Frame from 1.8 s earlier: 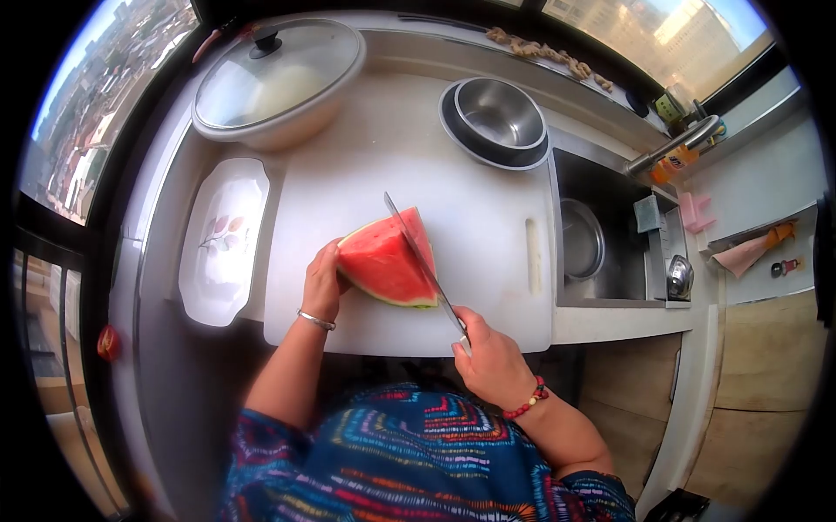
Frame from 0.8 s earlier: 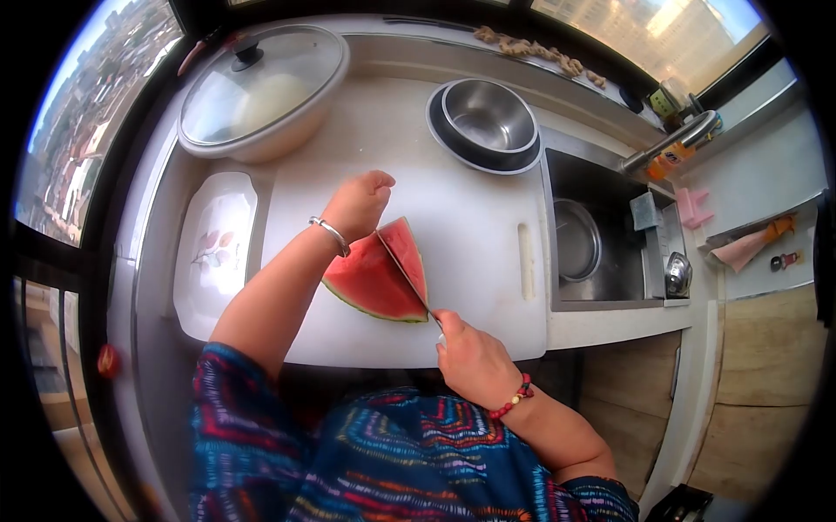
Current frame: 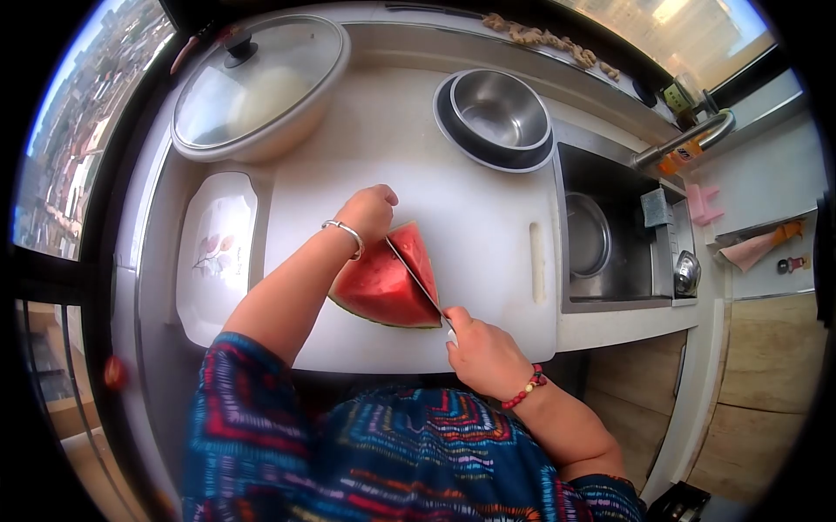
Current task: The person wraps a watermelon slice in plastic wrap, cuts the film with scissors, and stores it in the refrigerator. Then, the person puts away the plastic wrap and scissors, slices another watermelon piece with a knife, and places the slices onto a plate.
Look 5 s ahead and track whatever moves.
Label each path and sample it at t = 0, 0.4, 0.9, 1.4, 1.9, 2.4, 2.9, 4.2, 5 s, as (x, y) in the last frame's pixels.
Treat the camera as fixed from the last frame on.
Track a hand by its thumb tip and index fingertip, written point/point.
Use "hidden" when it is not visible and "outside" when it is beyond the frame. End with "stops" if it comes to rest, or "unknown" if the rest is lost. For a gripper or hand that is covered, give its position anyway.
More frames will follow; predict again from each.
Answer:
steel cleaver: (410, 271) (401, 276) (413, 262) (417, 278) (415, 285) (416, 313) (417, 309) (411, 296) (418, 285)
large watermelon wedge: (381, 284) (381, 284) (381, 284) (369, 288) (361, 291) (336, 289) (337, 283) (336, 292) (339, 299)
left hand: (379, 207)/(389, 205) (370, 204)/(368, 203) (343, 279)/(341, 234) (330, 273)/(319, 228) (358, 320)/(340, 311) (327, 315)/(291, 280) (345, 334)/(300, 285) (319, 301)/(285, 259) (327, 336)/(309, 253)
right hand: (456, 339)/(455, 321) (450, 335)/(443, 312) (457, 328)/(455, 305) (454, 347)/(453, 324) (451, 355)/(451, 332) (457, 384)/(456, 364) (457, 379)/(456, 355) (453, 381)/(452, 348) (457, 369)/(457, 337)

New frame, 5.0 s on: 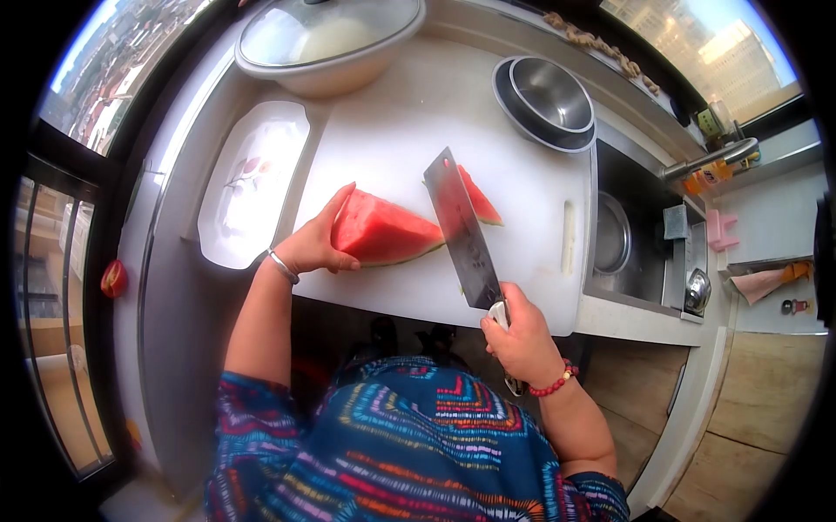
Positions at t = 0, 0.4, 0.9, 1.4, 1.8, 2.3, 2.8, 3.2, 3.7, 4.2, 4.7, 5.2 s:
steel cleaver: (461, 228) (464, 225) (439, 226) (427, 222) (420, 212) (403, 182) (548, 234) (544, 247) (538, 243) (537, 241) (536, 239) (531, 236)
large watermelon wedge: (379, 231) (377, 236) (361, 246) (358, 247) (360, 246) (364, 240) (338, 237) stops
small watermelon tip with rind: hidden hidden hidden hidden hidden (435, 210) (435, 210) (443, 218) (452, 228) (460, 236) (469, 247) (521, 460)
left hand: (356, 270)/(353, 185) (356, 273)/(349, 203) (346, 288)/(327, 217) (346, 289)/(330, 218) (350, 287)/(331, 220) (350, 277)/(331, 207) (325, 247)/(297, 186) (461, 238)/(450, 220) (432, 210)/(424, 200) (451, 246)/(440, 226) (463, 260)/(452, 236) (520, 470)/(528, 430)
right hand: (487, 319)/(490, 288) (487, 317)/(489, 287) (471, 319)/(470, 295) (458, 306)/(459, 288) (446, 292)/(453, 269) (423, 255)/(432, 242) (538, 316)/(540, 297) (544, 305)/(543, 294) (541, 299)/(541, 289) stops

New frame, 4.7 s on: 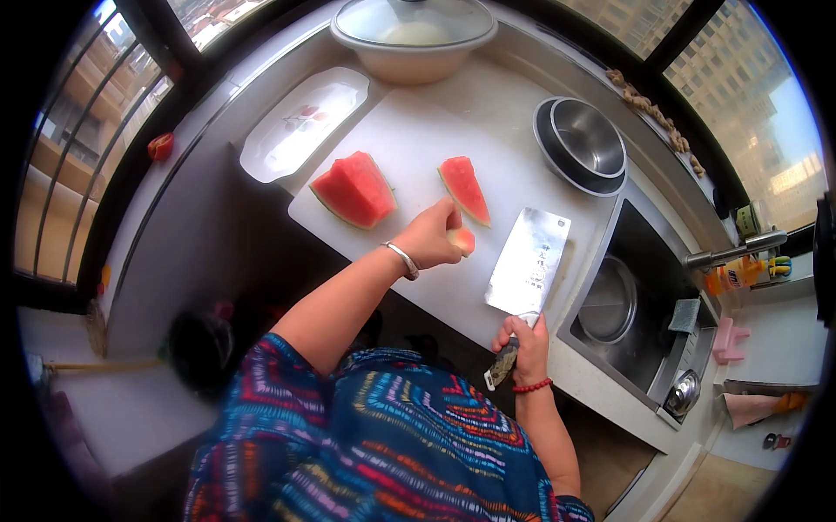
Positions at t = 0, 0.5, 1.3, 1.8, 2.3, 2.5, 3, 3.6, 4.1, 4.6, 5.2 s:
steel cleaver: (529, 261) (527, 258) (528, 262) (524, 259) (522, 259) (525, 258) (520, 263) (522, 257) (523, 259) (531, 231) (427, 198)
large watermelon wedge: (354, 191) (354, 191) (354, 191) (354, 191) (354, 191) (354, 191) (354, 191) (354, 191) (354, 191) (360, 189) (381, 191)
small watermelon tip with rind: (462, 241) (384, 384) (103, 377) hidden hidden hidden hidden hidden hidden hidden hidden
tiny watermelon scrap: (416, 249) (416, 249) (416, 249) (416, 249) (416, 249) (406, 225) hidden hidden hidden hidden hidden
left hand: (452, 250)/(450, 225) (389, 418)/(413, 370) (116, 394)/(111, 364) (194, 351)/(184, 338) (388, 265)/(390, 253) (414, 252)/(414, 245) (261, 280)/(256, 280) (194, 339)/(194, 337) (254, 227)/(252, 212) (328, 167)/(340, 174) (353, 168)/(363, 173)
right hand: (513, 317)/(518, 308) (517, 318)/(520, 312) (529, 306)/(530, 317) (518, 312)/(527, 315) (513, 311)/(520, 314) (513, 312)/(520, 313) (520, 309)/(524, 314) (514, 312)/(520, 312) (511, 315)/(517, 311) (498, 316)/(509, 304) (408, 285)/(424, 266)

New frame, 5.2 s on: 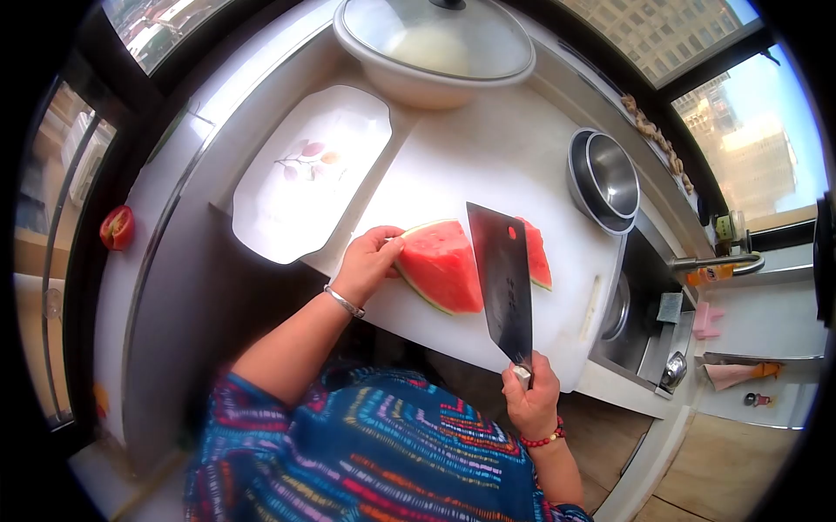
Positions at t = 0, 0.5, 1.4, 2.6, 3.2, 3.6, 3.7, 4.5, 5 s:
steel cleaver: (503, 281) (493, 282) (493, 285) (478, 281) (482, 278) (481, 268) (478, 267) (468, 263) (501, 263)
large watermelon wedge: (439, 265) (438, 266) (444, 273) (442, 273) (453, 274) (453, 274) (453, 274) (453, 274) (438, 276)
left hand: (400, 239)/(405, 238) (398, 241)/(405, 239) (405, 248)/(409, 245) (405, 237)/(403, 234) (455, 217)/(485, 210) (456, 211)/(468, 204) (453, 214)/(465, 207) (447, 194)/(456, 195) (403, 234)/(401, 235)
right hand: (504, 374)/(515, 353) (510, 372)/(518, 349) (520, 374)/(527, 348) (513, 364)/(516, 340) (517, 352)/(518, 335) (522, 339)/(526, 328) (521, 338)/(525, 328) (504, 332)/(506, 326) (530, 356)/(536, 334)

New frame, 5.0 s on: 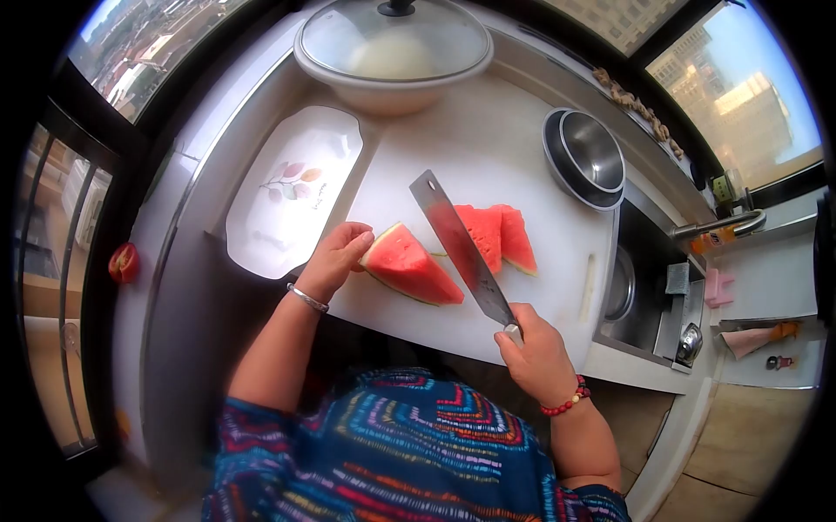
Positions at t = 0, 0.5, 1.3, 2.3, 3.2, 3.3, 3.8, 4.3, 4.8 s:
steel cleaver: (460, 245) (503, 258) (567, 285) (554, 260) stops
broad triangular watermelon slice: (479, 236) (479, 236) (467, 237) (436, 193) (285, 136) stops
left hand: (368, 230)/(372, 232) (378, 234)/(373, 217) (424, 215)/(424, 206) (399, 194)/(404, 182) (283, 163)/(267, 156) (284, 166)/(266, 157) (270, 163)/(246, 148) (470, 197)/(492, 178) (472, 223)/(496, 217)
right hand: (501, 336)/(505, 314) (525, 357)/(532, 335) (554, 358)/(567, 339) (544, 325)/(556, 301) unknown

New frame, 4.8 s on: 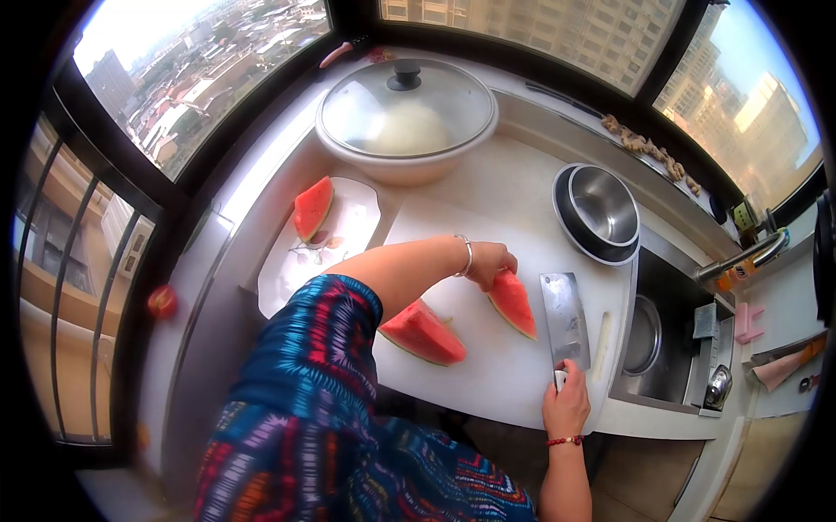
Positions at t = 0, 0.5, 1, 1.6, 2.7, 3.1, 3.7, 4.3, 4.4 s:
steel cleaver: (566, 320) (564, 319) (563, 320) (562, 319) (560, 318) (554, 308) (472, 326) (466, 327) (465, 327)
large watermelon wedge: (422, 333) (422, 333) (422, 333) (422, 333) (445, 327) (451, 326) (437, 329) stops
narrow watermelon slice: (512, 303) (448, 241) (331, 224) stops
left hand: (484, 288)/(509, 281) (420, 255)/(424, 228) (337, 241)/(320, 236) (335, 241)/(314, 231) (419, 350)/(416, 298) (420, 358)/(414, 304) (419, 360)/(412, 312) stops
right hand: (557, 387)/(568, 365) (554, 385)/(567, 362) (555, 384)/(567, 362) (555, 382)/(566, 360) (557, 384)/(568, 360) (549, 408)/(564, 376) (494, 430)/(505, 393) stops

